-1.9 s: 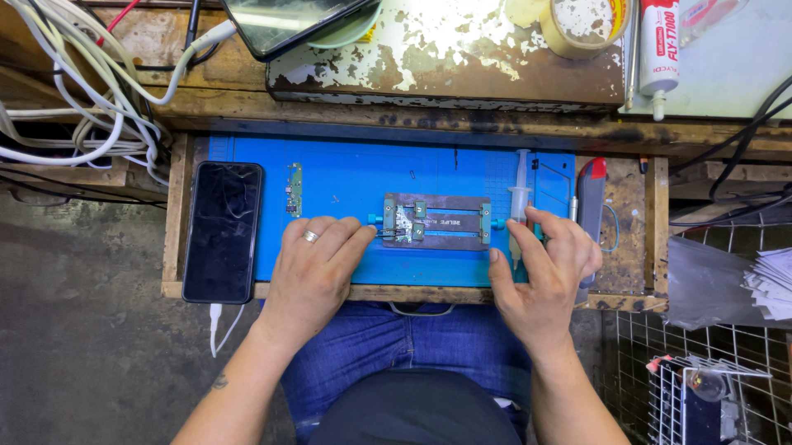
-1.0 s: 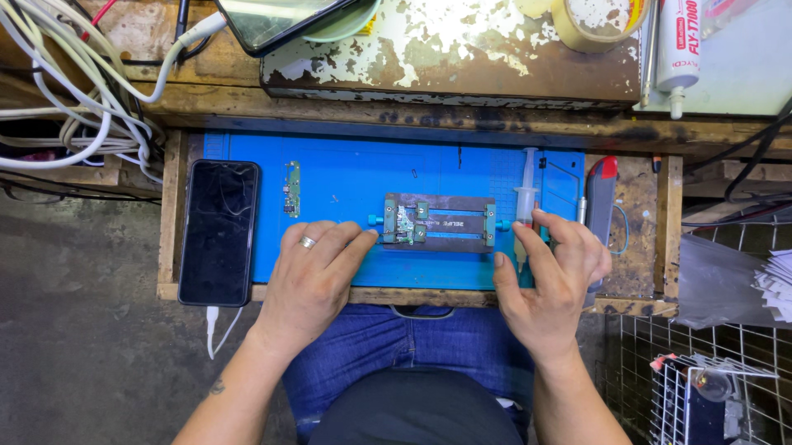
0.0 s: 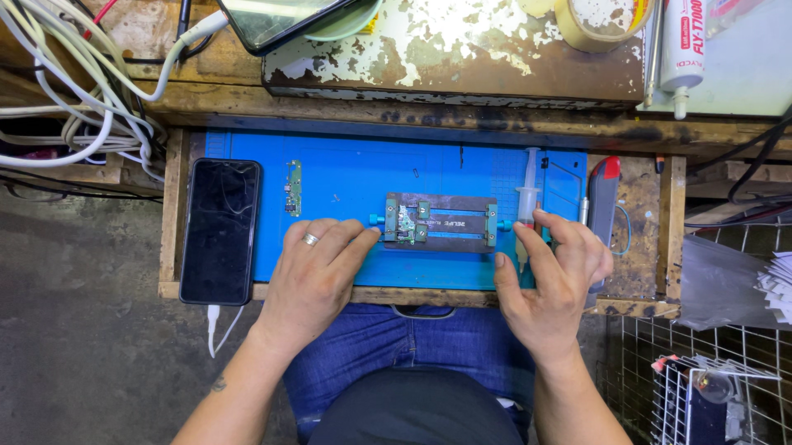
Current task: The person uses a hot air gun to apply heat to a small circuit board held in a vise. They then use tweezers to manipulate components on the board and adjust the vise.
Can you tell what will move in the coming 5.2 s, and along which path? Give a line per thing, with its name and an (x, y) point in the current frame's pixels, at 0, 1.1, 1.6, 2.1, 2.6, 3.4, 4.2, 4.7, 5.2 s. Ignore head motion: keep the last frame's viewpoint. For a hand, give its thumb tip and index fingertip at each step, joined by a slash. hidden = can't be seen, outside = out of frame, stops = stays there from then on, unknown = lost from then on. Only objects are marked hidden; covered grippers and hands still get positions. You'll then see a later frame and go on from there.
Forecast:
metal tweezers: (382, 237) (382, 236) (378, 231) (380, 234) (380, 235) (379, 234) (310, 215) stops
left hand: (355, 257)/(373, 231) (355, 255)/(371, 228) (350, 251)/(367, 225) (355, 253)/(371, 226) (353, 254)/(371, 227) (352, 253)/(369, 225) (293, 250)/(295, 215) stops

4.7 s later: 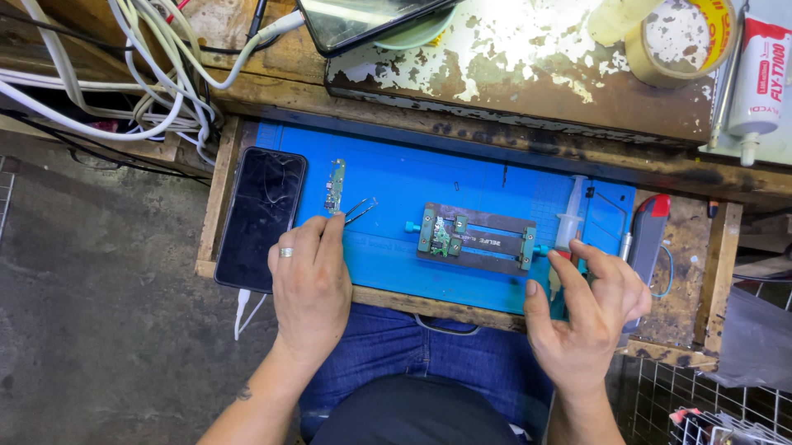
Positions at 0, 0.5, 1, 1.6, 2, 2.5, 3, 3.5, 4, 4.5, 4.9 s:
metal tweezers: (351, 215) (354, 215) (355, 214) (356, 214) (356, 215) (379, 233) (416, 251) stops
left hand: (331, 249)/(337, 213) (334, 247)/(340, 212) (335, 247)/(341, 213) (335, 246)/(341, 212) (336, 247)/(342, 213) (351, 262)/(367, 228) (390, 275)/(408, 243) stops

